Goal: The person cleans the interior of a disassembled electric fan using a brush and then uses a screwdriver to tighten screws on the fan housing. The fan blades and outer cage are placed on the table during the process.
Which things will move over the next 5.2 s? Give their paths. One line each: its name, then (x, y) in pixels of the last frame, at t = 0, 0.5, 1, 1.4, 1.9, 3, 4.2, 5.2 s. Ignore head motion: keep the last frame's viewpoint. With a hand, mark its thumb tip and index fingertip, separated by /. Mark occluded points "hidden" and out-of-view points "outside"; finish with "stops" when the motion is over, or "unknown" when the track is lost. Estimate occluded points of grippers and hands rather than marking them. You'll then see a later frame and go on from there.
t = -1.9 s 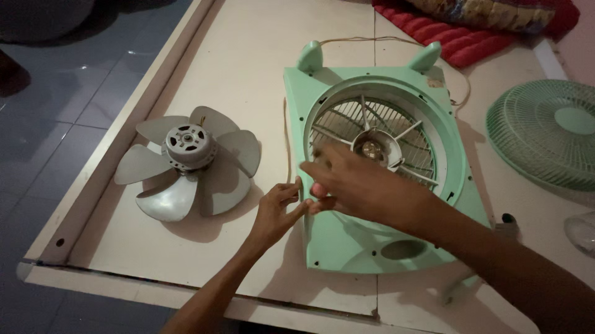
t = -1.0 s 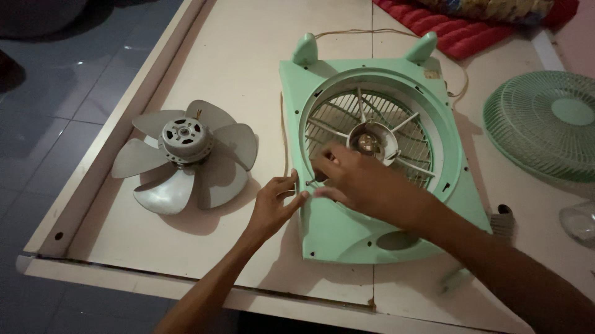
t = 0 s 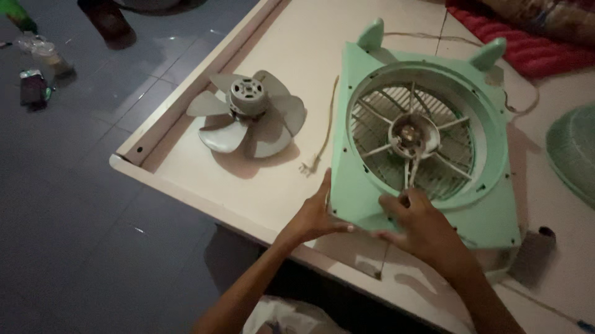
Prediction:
mint green fan housing: (418, 144) (419, 149) (422, 150) (417, 143) (417, 142) (413, 138) (428, 136) (428, 136)
mint green hand brush: (526, 258) (526, 258) (526, 258) (526, 258) (526, 258) (526, 258) (495, 248) (506, 202)
black and red screwdriver: (405, 199) (400, 235) (401, 228) hidden hidden hidden hidden (584, 254)
left hand: (352, 228)/(326, 164) (340, 222)/(324, 171) (340, 212)/(323, 170) (341, 210)/(327, 169) (337, 206)/(325, 168) (323, 196)/(310, 163) (495, 285)/(495, 271) (475, 210)/(459, 202)
right hand: (378, 237)/(382, 199) (383, 234)/(387, 201) (381, 228)/(388, 197) (351, 227)/(350, 175) (343, 219)/(349, 162) (394, 196)/(399, 175) (535, 246)/(542, 239) (491, 211)/(474, 198)

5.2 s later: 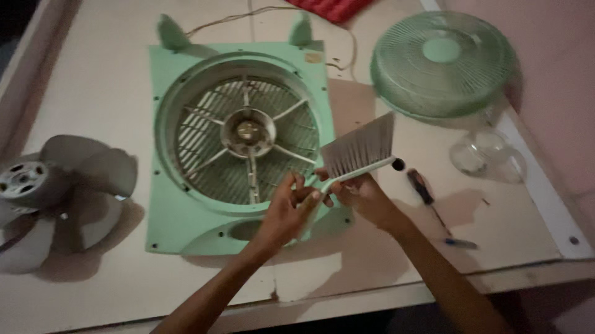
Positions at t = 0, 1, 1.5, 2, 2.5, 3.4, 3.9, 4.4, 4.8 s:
mint green hand brush: (355, 162) (280, 115) (281, 109) (285, 117) (275, 114) (268, 112) (249, 139) (202, 130) (187, 62)
left hand: (320, 193)/(306, 191) (256, 195)/(252, 175) (255, 195)/(253, 183) (258, 197)/(257, 183) (256, 197)/(255, 183) (256, 199)/(254, 186) (224, 181)/(219, 167) (170, 158)/(157, 148) (186, 169)/(156, 143)
right hand: (333, 187)/(321, 177) (304, 126)/(293, 109) (308, 115)/(295, 101) (315, 118)/(305, 107) (303, 120)/(298, 106) (299, 125)/(287, 103) (277, 144)/(264, 132) (235, 146)/(220, 109) (219, 76)/(216, 65)

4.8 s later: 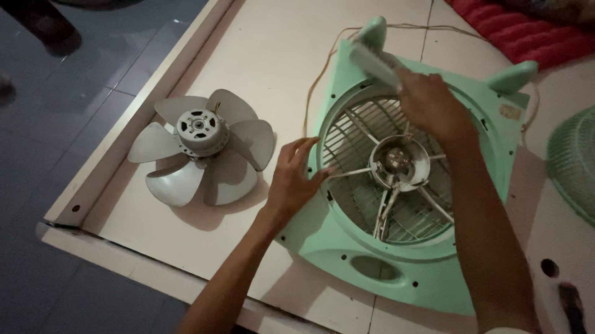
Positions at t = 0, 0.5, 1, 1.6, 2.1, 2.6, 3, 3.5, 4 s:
mint green hand brush: (379, 67) (369, 74) (380, 107) (371, 158) (364, 161) (368, 148) (371, 162) (379, 155) (355, 162)
left hand: (331, 172)/(316, 137) (326, 170)/(315, 136) (324, 168)/(311, 137) (304, 156)/(306, 143) (308, 159)/(309, 152) (309, 167)/(309, 155) (309, 166)/(309, 153) (309, 166)/(308, 154) (300, 168)/(302, 157)
right hand: (402, 92)/(399, 76) (391, 95)/(385, 89) (404, 135)/(395, 117) (389, 197)/(393, 168) (390, 193)/(382, 174) (385, 181)/(376, 174) (393, 187)/(386, 187) (397, 178)/(390, 174) (379, 192)/(370, 172)

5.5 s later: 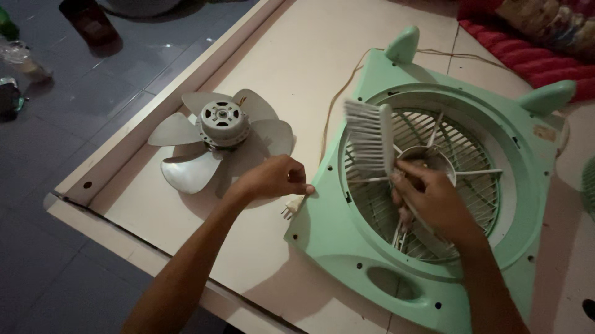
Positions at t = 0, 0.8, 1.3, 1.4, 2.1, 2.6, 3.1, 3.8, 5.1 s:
mint green hand brush: (377, 148) (362, 147) (337, 181) (341, 177) (347, 171) (373, 145) (369, 148) (357, 154) (366, 146)
left hand: (312, 192)/(298, 190) (313, 190)/(302, 188) (304, 205)/(293, 192) (304, 205)/(294, 191) (303, 205)/(289, 194) (310, 198)/(298, 190) (334, 177)/(321, 168) stops
right hand: (395, 179)/(388, 160) (385, 185)/(381, 166) (366, 210)/(354, 173) (367, 207)/(357, 170) (379, 201)/(376, 182) (385, 177)/(391, 144) (391, 187)/(394, 156) (388, 196)/(383, 158) (394, 185)/(388, 149)

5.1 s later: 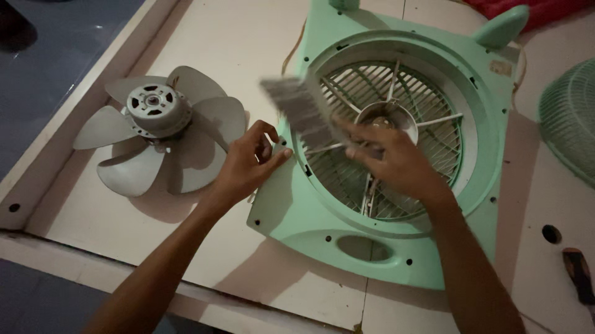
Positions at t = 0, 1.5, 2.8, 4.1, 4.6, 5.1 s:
mint green hand brush: (311, 116) (321, 118) (314, 119) (301, 116) (313, 103) (300, 118)
right hand: (346, 152)/(334, 116) (350, 153)/(342, 115) (345, 152)/(334, 115) (356, 160)/(321, 126) (362, 150)/(336, 119) (357, 159)/(318, 122)

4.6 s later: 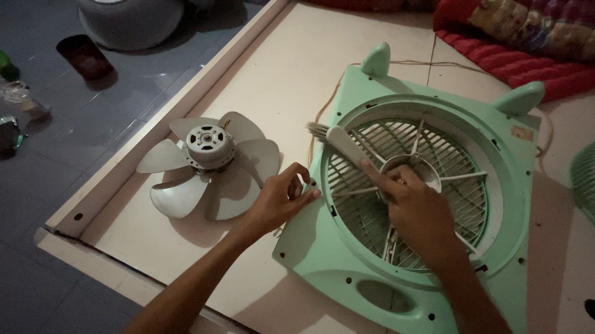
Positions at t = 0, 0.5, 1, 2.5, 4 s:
mint green hand brush: (346, 148) (334, 162) (347, 151) (462, 114) (368, 132)
left hand: (318, 195)/(308, 186) (319, 194)/(306, 188) (318, 193)/(307, 185) (331, 205)/(333, 194) (309, 177)/(304, 171)
right hand: (389, 195)/(366, 165) (384, 203)/(350, 166) (387, 196)/(365, 163) (450, 150)/(453, 127) (386, 187)/(386, 148)

